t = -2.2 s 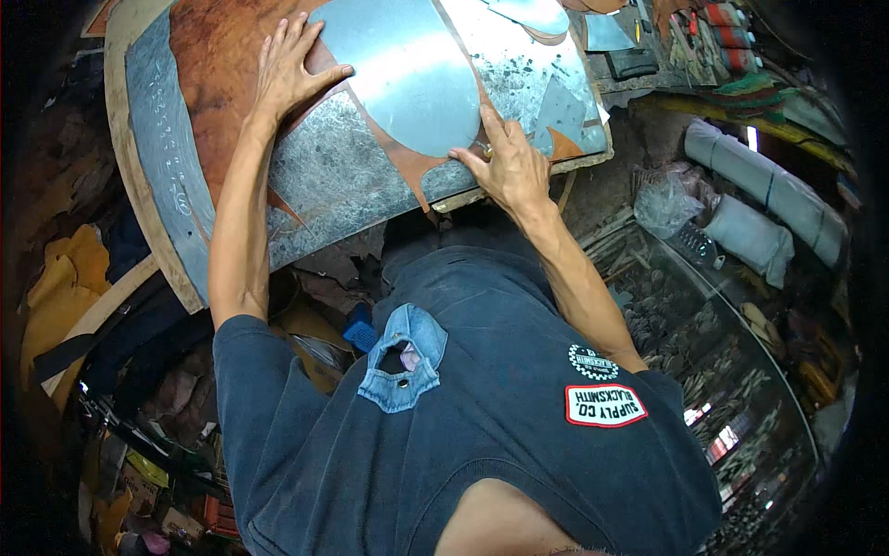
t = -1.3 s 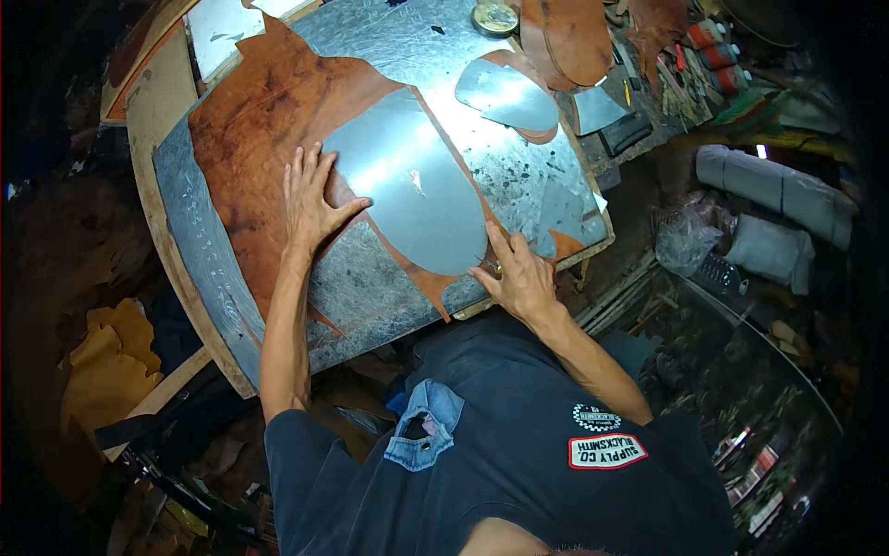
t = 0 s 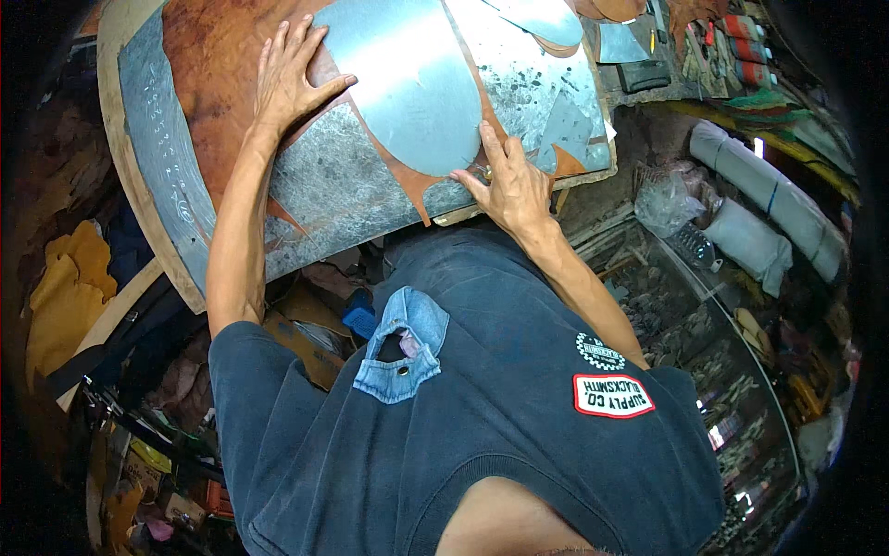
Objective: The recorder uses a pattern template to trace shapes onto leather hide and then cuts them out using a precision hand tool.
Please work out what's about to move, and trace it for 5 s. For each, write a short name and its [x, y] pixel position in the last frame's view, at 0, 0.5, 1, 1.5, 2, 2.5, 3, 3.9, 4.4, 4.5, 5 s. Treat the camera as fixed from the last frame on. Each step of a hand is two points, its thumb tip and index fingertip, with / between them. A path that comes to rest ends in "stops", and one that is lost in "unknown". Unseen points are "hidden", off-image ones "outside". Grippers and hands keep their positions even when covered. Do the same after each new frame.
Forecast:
large metal pattern template: [407, 81] [405, 74] [398, 74] [407, 70] [419, 90] [408, 92] [408, 88] [422, 67] [429, 75] [431, 79] [431, 86]
large brown leather hide: [225, 69] [242, 11] [219, 58] [254, 139] stops
leather cutting knife: [488, 172] [485, 185] [520, 167] [372, 99] [335, 29] [336, 33] [345, 48] [426, 176] [427, 172] [441, 179] [478, 179]
left hand: [351, 82]/[326, 28] [350, 92]/[322, 39] [342, 81]/[318, 33] [412, 11]/[386, 10] [423, 5]/outside [400, 2]/outside [388, 31]/[385, 1] [368, 89]/[372, 42] [425, 136]/[419, 47] [426, 139]/[420, 48] [426, 141]/[415, 52]
right hand: [461, 179]/[486, 126] [460, 187]/[484, 132] [490, 175]/[489, 148] [385, 109]/[369, 83] [333, 34]/[334, 18] [335, 36]/[332, 21] [348, 57]/[351, 43] [433, 182]/[429, 164] [440, 184]/[434, 166] [452, 189]/[444, 172] [492, 182]/[475, 169]

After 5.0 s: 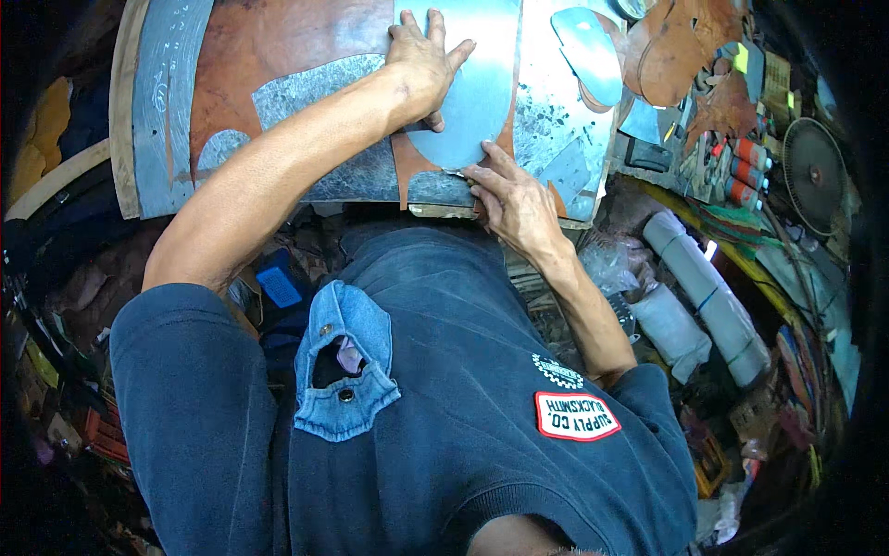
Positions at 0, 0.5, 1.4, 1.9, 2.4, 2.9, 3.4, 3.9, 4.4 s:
large metal pattern template: [467, 76] [466, 72] [465, 66] [467, 59] [464, 60] [464, 60] [466, 59] [463, 59] [454, 59]
leather cutting knife: [469, 181] [494, 169] [518, 101] outside outside outside outside outside [547, 1]
left hand: [434, 125]/[468, 39] [430, 126]/[468, 42] [431, 134]/[464, 50] [438, 85]/[443, 27] [450, 85]/[452, 3] [450, 85]/[452, 3] [446, 84]/[460, 3] [437, 85]/[458, 1] [435, 82]/outside
right hand: [481, 189]/[471, 170] [516, 172]/[496, 161] [543, 88]/[515, 96] outside outside outside outside [548, 0]/outside [549, 4]/outside

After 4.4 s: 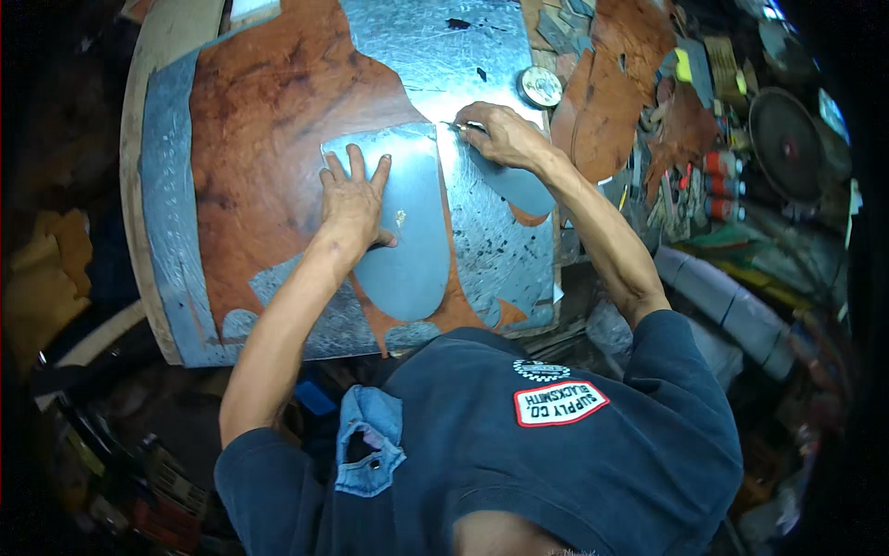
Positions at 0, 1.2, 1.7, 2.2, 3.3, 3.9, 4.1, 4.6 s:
large metal pattern template: [399, 218] [399, 222] [406, 226] [407, 224] [392, 235] [402, 212] [422, 211] [426, 214]
large brown leather hide: [271, 132] [271, 132] [271, 132] [271, 132] [271, 132] [249, 169] [254, 153] [253, 129]
leather cutting knife: [463, 128] [451, 201] [455, 293] [472, 313] [447, 280] [474, 250] [497, 243] [477, 257]
long rounded leather panel: hidden hidden hidden hidden hidden hidden [374, 243] [355, 176]
thin leather offcut strip: hidden hidden hidden hidden [380, 321] [434, 312] stops
left hand: [389, 244]/[383, 157] [393, 241]/[430, 156] [393, 233]/[431, 148] [395, 227]/[430, 144] [356, 308]/[369, 301] [365, 326]/[367, 285] [366, 311]/[365, 276] [374, 254]/[377, 257]
right hand: [464, 133]/[459, 120] [447, 209]/[453, 196] [452, 300]/[459, 285] [464, 321]/[484, 309] [435, 291]/[460, 272] [447, 253]/[455, 261] [468, 252]/[476, 259] [469, 264]/[473, 255]

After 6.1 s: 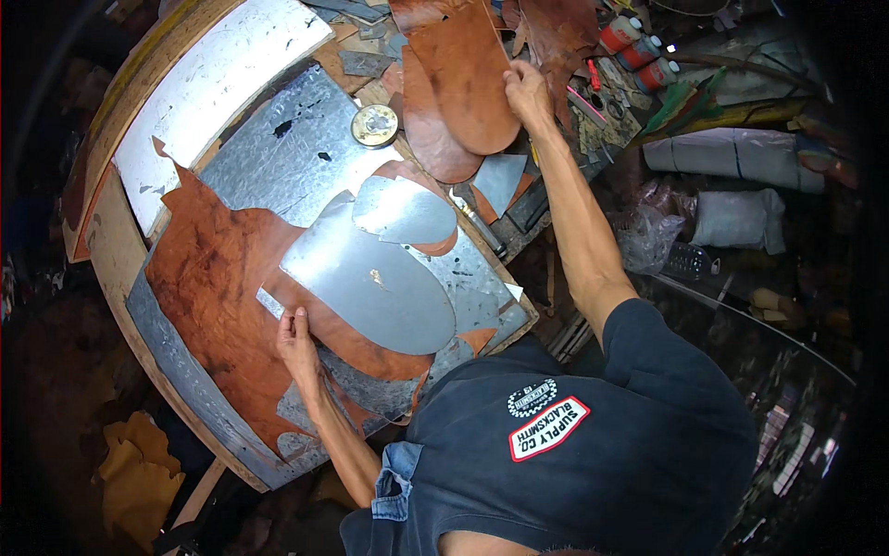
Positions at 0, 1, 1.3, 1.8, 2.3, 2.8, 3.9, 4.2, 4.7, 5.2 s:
long rounded leather panel: [347, 341] [253, 308] [258, 233] [257, 199] [294, 260] [332, 237] [302, 198] [204, 115] [258, 159] hidden
long rounded leather panel: [433, 132] [449, 112] [452, 106] [289, 184] [292, 247] [321, 210] [296, 187] [202, 112] hidden hidden
short rounded leather panel: [469, 81] [299, 77] [299, 77] [299, 77] [299, 77] [299, 77] [299, 77] [299, 77] [299, 77] hidden
left hand: [303, 310]/[305, 304] [209, 346]/[201, 330] [203, 273]/[195, 251] [191, 208]/[186, 190] [265, 267]/[250, 240] [272, 257]/[257, 237] [237, 213]/[222, 187] [164, 86]/[98, 65] [268, 335]/[237, 331] [376, 384]/[350, 373]
right hand: [506, 77]/[506, 70] [458, 80]/[482, 70] [479, 78]/[490, 70] [298, 167]/[276, 146] [339, 230]/[297, 228] [412, 194]/[401, 174] [400, 184]/[389, 169] [277, 139]/[269, 135] [354, 186]/[347, 183] [457, 323]/[442, 311]

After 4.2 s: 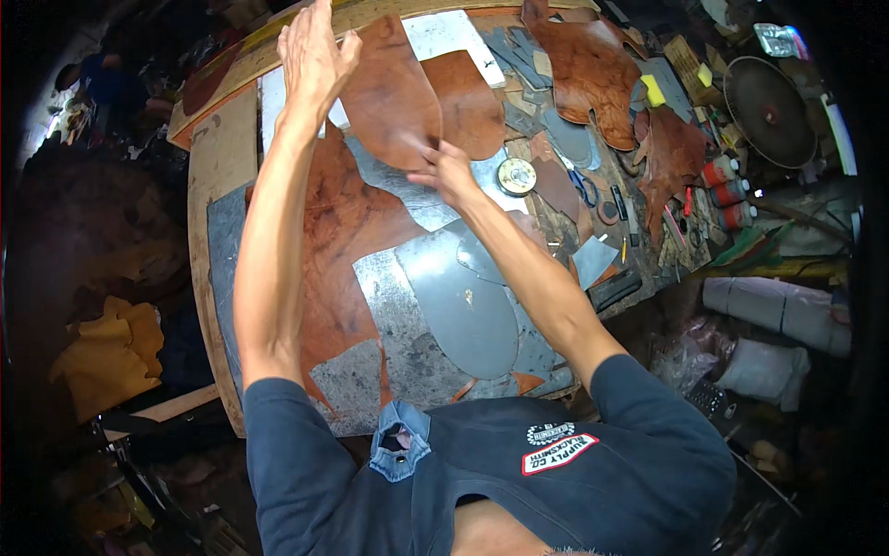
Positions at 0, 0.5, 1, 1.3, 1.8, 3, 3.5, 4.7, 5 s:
large brown leather hide: [333, 250] [333, 250] [333, 250] [327, 306] [310, 338] [306, 342] [311, 336] [302, 256] [298, 272]
leather cutting knife: hidden hidden hidden [562, 275] [585, 259] [414, 325] [411, 324] [524, 464] [550, 435]
long rounded leather panel: [392, 95] [395, 139] stops
thin leather offcut strip: [468, 388] [468, 388] [468, 388] [466, 399] [474, 398] [465, 412] [465, 412] [491, 409] [543, 382]
left hand: [373, 50]/outside [334, 305]/[305, 288] [416, 390]/[396, 371] [394, 406]/[390, 392] [386, 367]/[377, 350] [381, 337]/[372, 326] [382, 336]/[373, 325] [377, 301]/[359, 269] [366, 322]/[351, 290]
right hand: [427, 148]/[418, 140] [477, 216]/[470, 211] [511, 364]/[506, 348] [566, 311]/[563, 299] [571, 277]/[580, 270] [408, 345]/[392, 331] [406, 344]/[392, 331] [509, 466]/[517, 463] [524, 438]/[554, 428]

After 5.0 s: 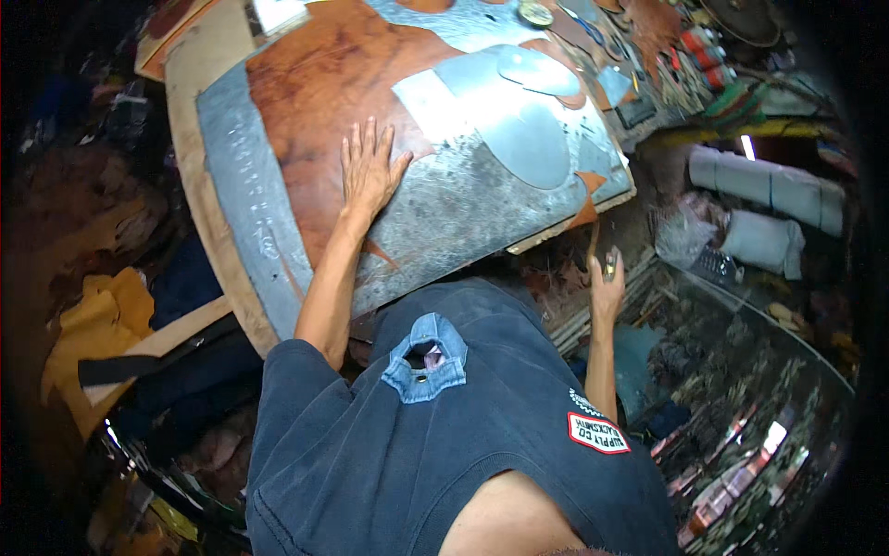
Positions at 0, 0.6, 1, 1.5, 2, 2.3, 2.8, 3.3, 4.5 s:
large brown leather hide: [326, 104] [343, 147] [343, 147] [342, 103] [361, 94] [358, 95] [364, 90] [356, 97] [360, 112]
leather cutting knife: [608, 267] [640, 292] [629, 246] [453, 147] [550, 75] [565, 79] [582, 81] [569, 65] [482, 162]
small metal pattern template: [538, 71] [538, 71] [538, 71] [538, 71] [531, 65] [538, 64] [506, 100] stops
small rounded leather piece: [556, 52] [556, 52] [556, 52] [556, 52] [556, 52] [557, 56] [559, 63] [543, 66] [429, 169]
small rounded leather piece: [574, 100] [574, 100] [574, 100] [574, 100] [568, 98] [564, 97] [559, 95] [555, 101] [395, 176]
left hand: [406, 154]/[384, 124] [287, 237]/[284, 224] [295, 227]/[295, 220] [289, 224]/[287, 216] [349, 217]/[348, 227] [344, 223]/[335, 230] [348, 229]/[319, 227] [353, 224]/[319, 222] [376, 178]/[385, 173]
right hand: [594, 260]/[616, 251] [625, 282]/[633, 280] [611, 241]/[618, 237] [457, 158]/[456, 132] [536, 87]/[559, 61] [550, 91]/[574, 70] [566, 90]/[582, 83] [558, 76]/[571, 75] [458, 159]/[463, 162]

